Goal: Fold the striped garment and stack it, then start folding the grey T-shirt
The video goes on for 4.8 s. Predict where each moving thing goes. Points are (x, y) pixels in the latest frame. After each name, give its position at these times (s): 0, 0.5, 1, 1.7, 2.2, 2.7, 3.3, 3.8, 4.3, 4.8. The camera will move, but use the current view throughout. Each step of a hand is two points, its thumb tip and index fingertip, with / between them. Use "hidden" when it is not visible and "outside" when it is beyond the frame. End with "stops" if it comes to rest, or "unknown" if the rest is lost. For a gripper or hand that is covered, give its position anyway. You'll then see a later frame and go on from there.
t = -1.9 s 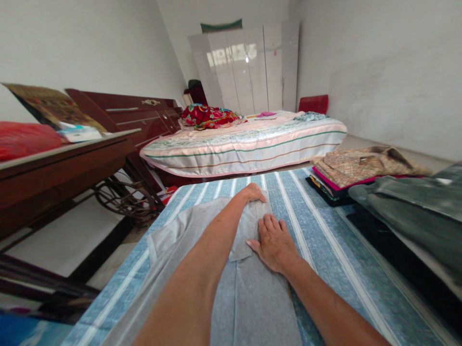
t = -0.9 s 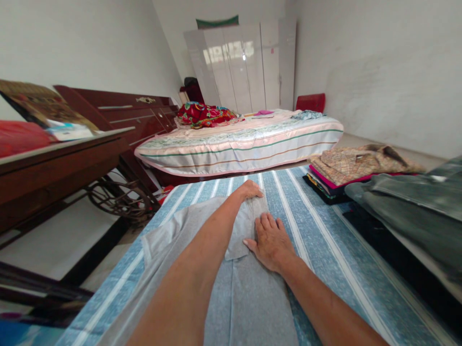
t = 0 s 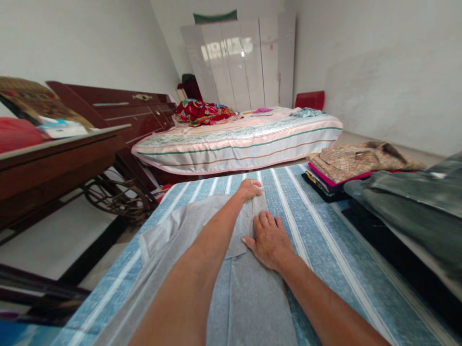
right hand: (244, 235)/(255, 217) (244, 236)/(256, 217) (244, 236)/(255, 217) (248, 213)/(254, 207) (248, 210)/(255, 202) stops

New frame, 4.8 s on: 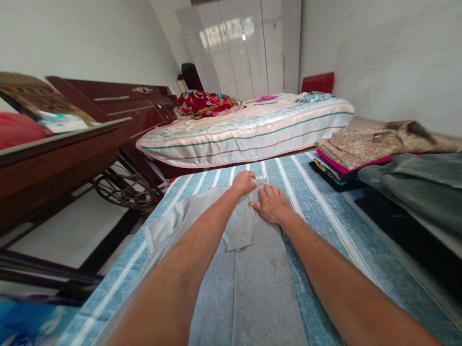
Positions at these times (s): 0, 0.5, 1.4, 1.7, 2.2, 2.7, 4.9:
grey T-shirt: (222, 267) (220, 269) (210, 280) (211, 279) (213, 282) (199, 313) (199, 313)
left hand: (255, 186)/(256, 180) (254, 184)/(251, 182) (224, 211)/(223, 211) (220, 213)/(217, 212) (215, 227)/(209, 216) (255, 247)/(237, 223) outside/(200, 342)
right hand: (251, 200)/(260, 194) (252, 199)/(259, 191) (244, 205)/(254, 192) (244, 205)/(254, 191) (244, 207)/(254, 192) (246, 209)/(256, 194) unknown

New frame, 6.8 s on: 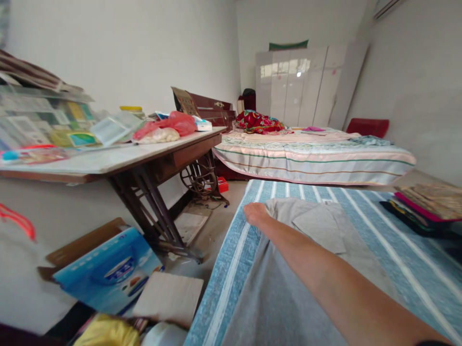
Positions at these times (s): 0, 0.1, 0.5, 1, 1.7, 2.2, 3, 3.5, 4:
grey T-shirt: hidden (297, 278) (316, 278) (345, 309) (352, 321) (359, 326) (371, 334) (375, 336) (376, 338)

